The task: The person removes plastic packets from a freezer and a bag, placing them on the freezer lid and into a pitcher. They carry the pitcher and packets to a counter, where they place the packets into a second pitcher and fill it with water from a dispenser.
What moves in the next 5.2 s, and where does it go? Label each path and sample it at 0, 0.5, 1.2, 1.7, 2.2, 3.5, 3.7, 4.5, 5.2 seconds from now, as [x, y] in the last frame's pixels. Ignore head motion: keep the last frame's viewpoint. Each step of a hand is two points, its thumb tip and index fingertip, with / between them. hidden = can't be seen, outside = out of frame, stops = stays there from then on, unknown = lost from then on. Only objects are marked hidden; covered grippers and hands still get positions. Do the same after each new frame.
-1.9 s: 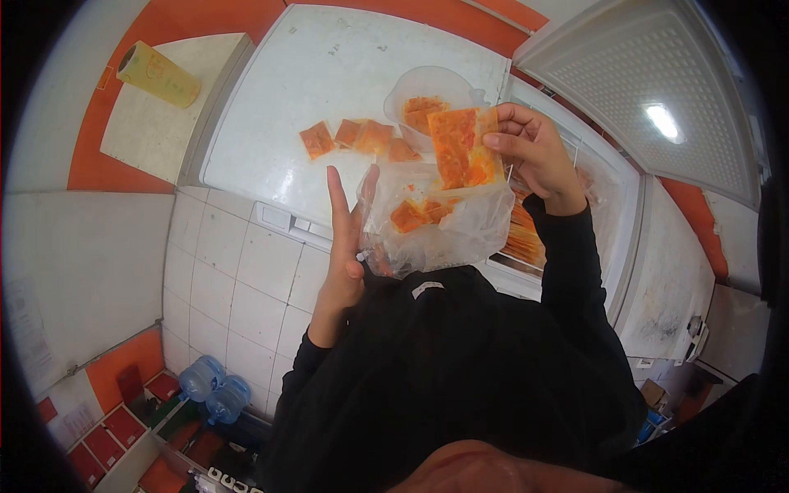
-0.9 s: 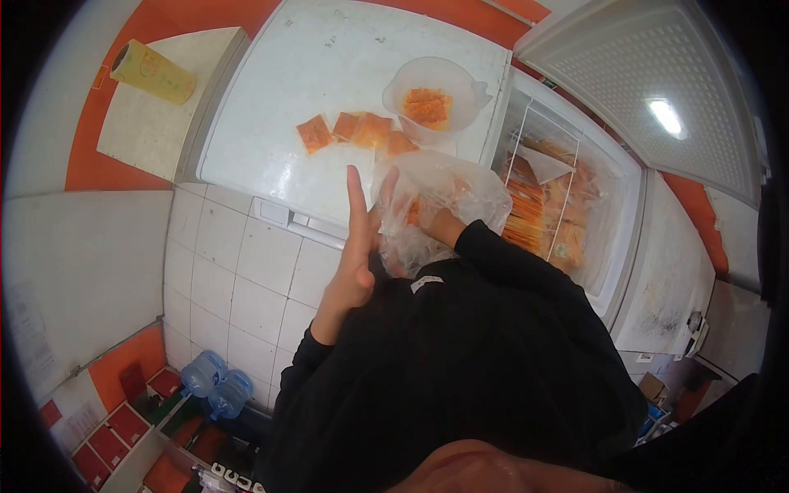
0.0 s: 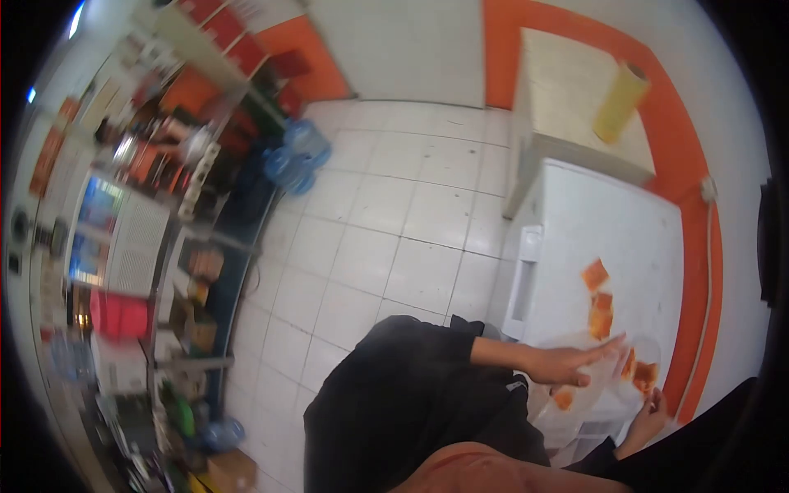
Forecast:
clear plastic bag: [574, 397] [572, 388] [601, 402] [618, 386] [616, 386] [553, 428] [548, 449] [583, 422] [609, 385]
orange sauce packet: hidden hidden [614, 401] [560, 393] [575, 402] hidden hidden hidden hidden
orange sauce packet: hidden hidden hidden hidden hidden hidden hidden [623, 369] [628, 351]
left hand: [588, 384]/[616, 333] [559, 400]/[591, 369] [591, 366]/[617, 328] [618, 346]/[629, 336] [619, 330]/[630, 325] [607, 405]/[620, 385] [595, 441]/[618, 403] [610, 355]/[629, 325] unknown
right hand: [655, 392]/[655, 396] [533, 391]/[535, 384] [615, 429]/[626, 421] [551, 390]/[556, 386] [575, 402]/[568, 396] [521, 434]/[537, 425] [523, 455]/[544, 454] [628, 374]/[632, 368] [618, 365]/[624, 361]

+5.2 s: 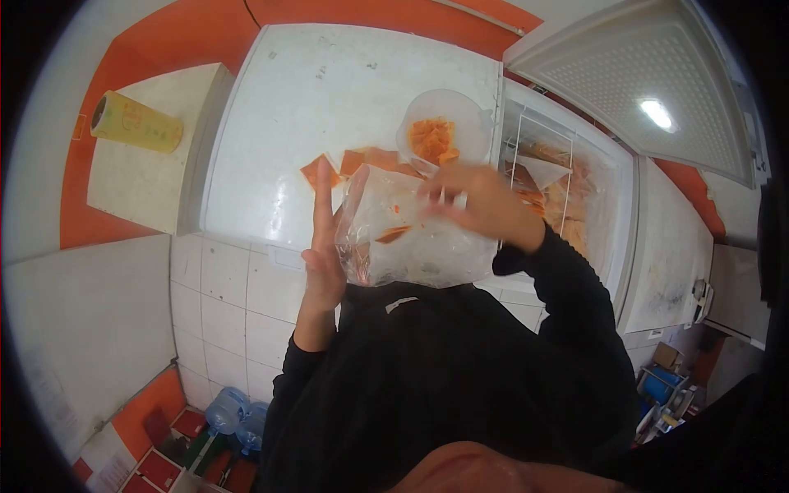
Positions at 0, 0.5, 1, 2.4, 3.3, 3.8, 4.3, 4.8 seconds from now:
clear plastic bag: [456, 256] [419, 232] [424, 226] [410, 224] [414, 217] [418, 211] stops
orange sauce packet: [413, 171] [381, 214] [387, 210] [376, 210] hidden hidden hidden hidden
right hand: [431, 207]/[426, 194] [448, 130]/[444, 127] [430, 161]/[437, 151] [437, 143]/[437, 140] [439, 146]/[442, 140] [426, 173]/[430, 167] [445, 137]/[442, 131] [446, 142]/[440, 130]

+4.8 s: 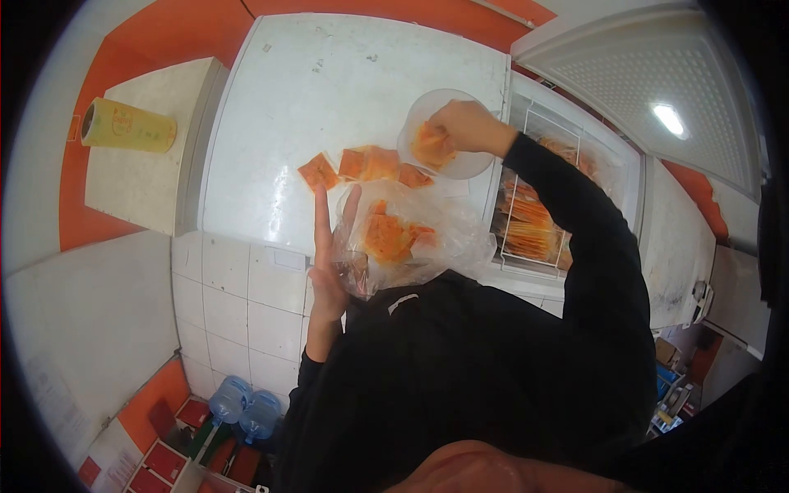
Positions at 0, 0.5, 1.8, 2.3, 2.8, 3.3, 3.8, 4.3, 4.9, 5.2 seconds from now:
clear plastic bag: [422, 233] [423, 232] [418, 203] [417, 201] [412, 198] [403, 188] [398, 186] [392, 226] [400, 259] [404, 261]
orange sauce packet: hidden hidden [442, 149] [470, 125] hidden hidden hidden hidden hidden hidden
right hand: [450, 144]/[444, 132] [435, 146]/[436, 135] [464, 146]/[461, 144] [493, 136]/[499, 131] [440, 167]/[427, 148] [437, 176]/[429, 171] [453, 169]/[445, 163] [375, 234]/[375, 217] [390, 256]/[381, 221] [383, 267]/[376, 235]

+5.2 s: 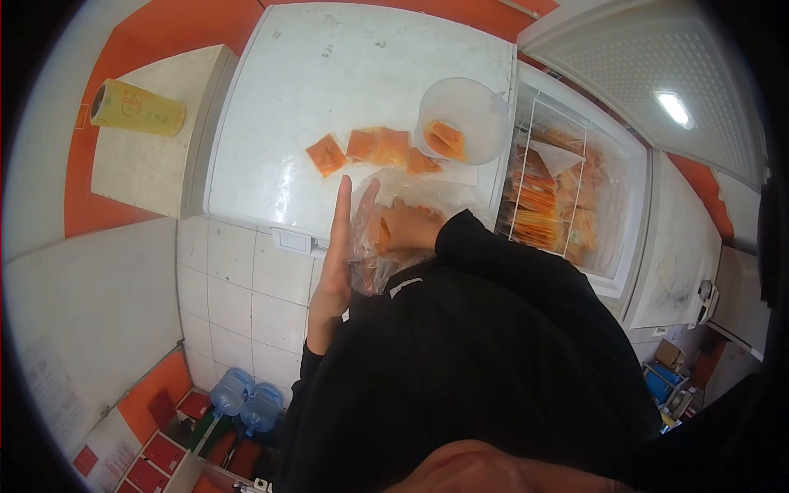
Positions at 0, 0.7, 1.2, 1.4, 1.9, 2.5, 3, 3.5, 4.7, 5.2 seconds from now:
clear plastic bag: [413, 222] [398, 232] [391, 238] [391, 235] [400, 229] [394, 250] [392, 262] [393, 253] [384, 250] [430, 245]
bunch of orange sauce packets: hidden hidden [382, 222] [388, 231] [469, 111] [446, 141] [446, 141] [446, 141] hidden hidden
bunch of orange sauce packets: hidden hidden hidden hidden [395, 220] [408, 230] [390, 249] [393, 258] [463, 146] hidden
left hand: [318, 289]/[343, 181] [305, 306]/[326, 194] [285, 298]/[326, 182] [300, 294]/[328, 178] [282, 309]/[320, 181] [284, 356]/[342, 202] [300, 366]/[333, 213] [303, 330]/[319, 204] [279, 300]/[299, 205] [319, 313]/[415, 229]
right hand: [390, 247]/[384, 214] [363, 254]/[359, 251] [394, 229]/[385, 224] [407, 236]/[396, 234] [501, 140]/[493, 123] [411, 233]/[411, 219] [392, 250]/[387, 232] [418, 265]/[412, 255] [388, 266]/[387, 258] [478, 286]/[468, 198]

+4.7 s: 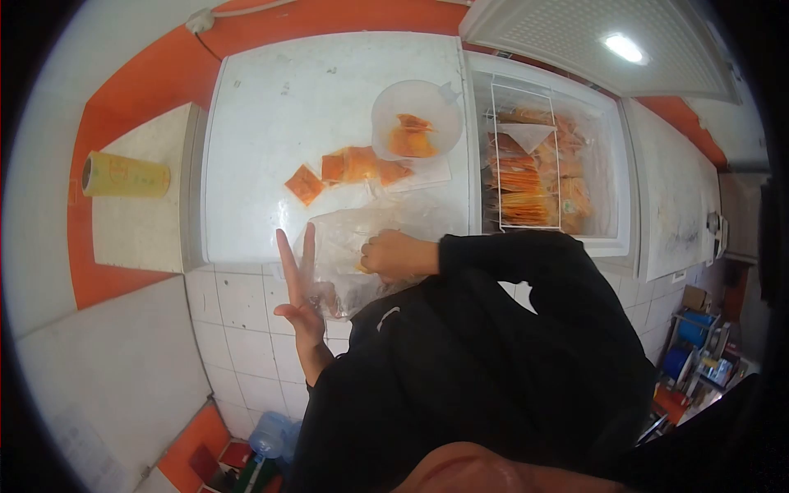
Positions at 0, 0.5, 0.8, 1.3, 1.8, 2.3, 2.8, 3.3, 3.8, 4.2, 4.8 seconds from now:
clear plastic bag: [367, 256] [408, 241] [475, 237] [583, 199] [582, 199] [582, 199] [582, 199] hidden hidden hidden hidden
translucent plastic pitcher: [415, 121] [415, 121] [415, 121] [415, 121] [404, 108] [335, 86] [332, 92] stops
white wire basket of orange packets: [525, 160] [525, 160] [525, 160] [525, 160] [525, 160] [525, 160] [524, 160] [591, 166] stops
left hand: [271, 314]/[279, 230] [301, 314]/[383, 226] [547, 174]/[527, 128] [590, 177]/[576, 159] [454, 127]/[443, 127] [388, 106]/[362, 95] [520, 161]/[502, 162] [592, 168]/[577, 162] [592, 184]/[575, 170] [534, 174]/[527, 169] [520, 153]/[512, 148]
right hand: [381, 274]/[378, 266] [460, 268]/[427, 186] [519, 264]/[498, 218] [597, 218]/[601, 203] [576, 265]/[570, 268] [569, 246]/[576, 227] [552, 172]/[553, 172] [623, 181]/[621, 180] [620, 183]/[628, 173] [538, 149]/[537, 145] [497, 163]/[497, 162]

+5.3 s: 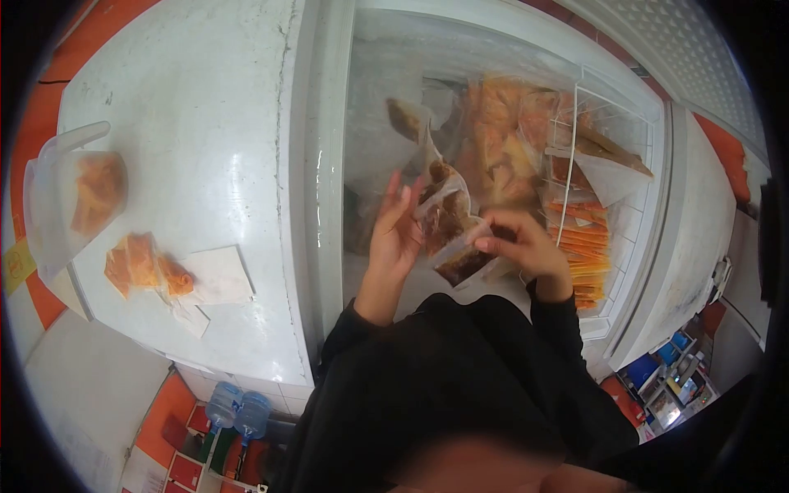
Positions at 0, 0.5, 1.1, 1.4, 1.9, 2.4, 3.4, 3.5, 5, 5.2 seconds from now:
white wire basket of orange packets: [598, 207] [598, 207] [598, 207] [598, 207] [598, 207] [598, 207] [598, 217] [602, 217] [475, 196] [498, 267]
strip of brown sauce packets: [444, 207] [495, 277] [619, 483] outside outside outside [606, 256] [609, 261] hidden hidden
left hand: [395, 185]/[410, 172] [397, 178]/[430, 161] [596, 484]/[637, 439] outside unknown
right hand: [477, 249]/[469, 243] [541, 342]/[539, 333] outside/[642, 479] outside [681, 440]/[715, 414] [699, 248]/[706, 235] [623, 240]/[620, 249] [626, 247]/[624, 255] unknown

